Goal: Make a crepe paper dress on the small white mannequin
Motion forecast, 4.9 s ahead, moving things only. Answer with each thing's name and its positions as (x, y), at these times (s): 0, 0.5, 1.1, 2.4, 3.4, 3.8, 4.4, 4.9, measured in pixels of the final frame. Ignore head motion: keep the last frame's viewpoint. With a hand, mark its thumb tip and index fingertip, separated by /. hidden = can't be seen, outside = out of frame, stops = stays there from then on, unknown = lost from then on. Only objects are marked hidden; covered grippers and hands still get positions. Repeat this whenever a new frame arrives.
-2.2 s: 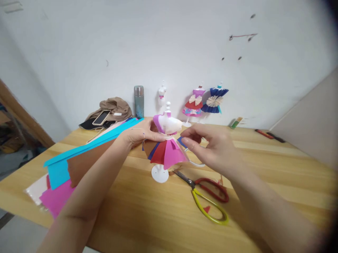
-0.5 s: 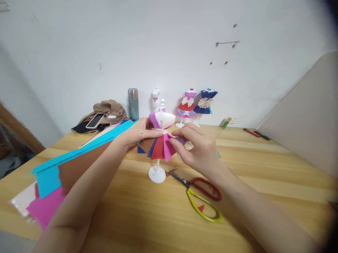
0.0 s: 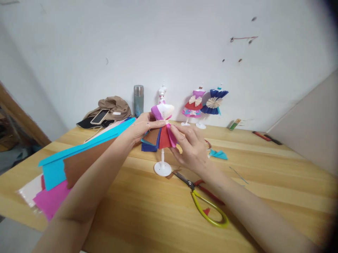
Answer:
small white mannequin with multicolored crepe paper dress: (163, 129) (166, 130) (166, 130) (185, 135) (182, 138) (182, 139) stops
brown crepe paper triangle: (152, 136) (154, 139) (154, 138) (173, 141) (170, 144) (172, 146) (171, 148) (169, 149)
left hand: (170, 123)/(169, 118) (174, 124)/(172, 124) (174, 124)/(172, 122) (163, 131)/(153, 152) (176, 145)/(161, 161) (177, 149)/(164, 161) (178, 150)/(171, 166) (176, 151)/(168, 165)
right hand: (172, 141)/(168, 125) (176, 139)/(166, 135) (176, 140)/(166, 137) (194, 121)/(195, 123) (191, 123)/(191, 123) (191, 123)/(190, 125) (189, 124)/(188, 125) (189, 125)/(188, 126)

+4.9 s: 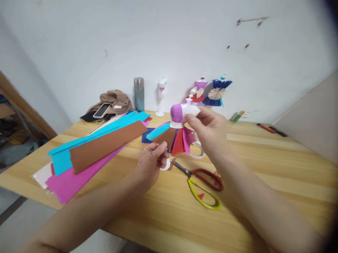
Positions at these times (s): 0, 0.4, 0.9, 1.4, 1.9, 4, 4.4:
small white mannequin with multicolored crepe paper dress: (176, 129) (176, 129) (169, 131) stops
brown crepe paper triangle: (165, 138) (165, 138) (160, 140) (157, 137) (160, 145) stops
left hand: (171, 140)/(165, 153) (172, 142)/(165, 161) (167, 142)/(161, 153) (160, 141)/(160, 146) (169, 153)/(164, 161) (166, 153)/(165, 159) (166, 151)/(164, 160)
right hand: (184, 115)/(184, 115) (183, 114)/(183, 116) (168, 127)/(166, 124) (169, 127)/(168, 126) (168, 127)/(164, 125) (170, 127)/(164, 127) (168, 130)/(163, 126)

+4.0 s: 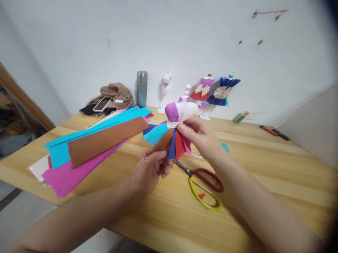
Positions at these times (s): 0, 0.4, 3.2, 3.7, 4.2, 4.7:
small white mannequin with multicolored crepe paper dress: (174, 129) (174, 129) (144, 148) (146, 158) stops
brown crepe paper triangle: (164, 143) (163, 142) hidden (216, 215) (176, 160) (181, 169)
right hand: (176, 124)/(169, 123) (174, 126)/(168, 122) (164, 175)/(168, 173) (170, 171)/(171, 176) (174, 158)/(175, 162) (178, 170)/(191, 172)

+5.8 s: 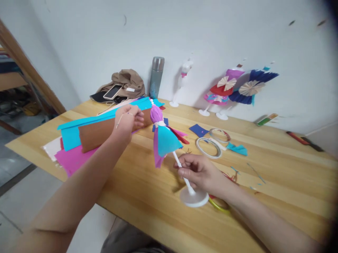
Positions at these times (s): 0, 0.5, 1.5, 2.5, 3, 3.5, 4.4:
small white mannequin with multicolored crepe paper dress: (163, 133) (170, 131) (171, 136) (169, 136) (170, 136) (171, 137) (175, 142)
left hand: (142, 108)/(142, 112) (166, 124)/(172, 106) (177, 135)/(167, 99) (177, 133)/(165, 95) (175, 134)/(172, 109) (174, 135)/(172, 114) (180, 140)/(177, 120)
right hand: (173, 170)/(181, 174) (172, 167)/(181, 172) (184, 129)/(177, 136) (183, 127)/(184, 140) (179, 130)/(181, 134) (181, 130)/(181, 136) (186, 134)/(185, 145)

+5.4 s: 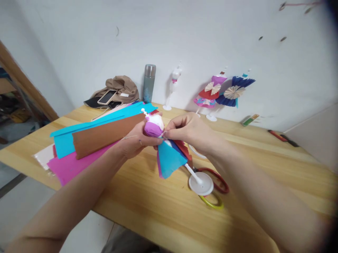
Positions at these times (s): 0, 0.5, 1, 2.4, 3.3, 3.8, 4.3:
small white mannequin with multicolored crepe paper dress: (166, 144) (165, 143) (166, 147) (163, 172) stops
brown crepe paper triangle: hidden hidden hidden (181, 157) (173, 183) (181, 194) hidden
left hand: (166, 144)/(165, 118) (166, 144)/(167, 124) (166, 147)/(164, 138) (164, 173)/(162, 161) (164, 173)/(162, 166) (161, 172)/(161, 163) (162, 171)/(164, 163)
right hand: (165, 136)/(170, 140) (169, 134)/(176, 138) (174, 139)/(175, 142) (191, 162)/(186, 166) (185, 189)/(186, 204) (190, 193)/(193, 207) unknown

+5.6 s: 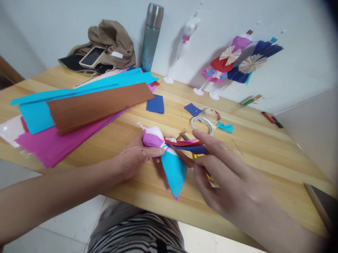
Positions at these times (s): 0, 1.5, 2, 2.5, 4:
small white mannequin with multicolored crepe paper dress: (168, 149) (164, 150) (163, 152) (160, 151) (168, 149)
brown crepe paper triangle: (184, 157) (176, 171) (184, 174) hidden (183, 168)
left hand: (167, 152)/(167, 143) (168, 151)/(163, 147) (163, 153)/(158, 157) unknown
right hand: (196, 164)/(193, 170) (165, 143)/(158, 156) (137, 147)/(151, 156) (159, 137)/(163, 151) (169, 143)/(174, 149)

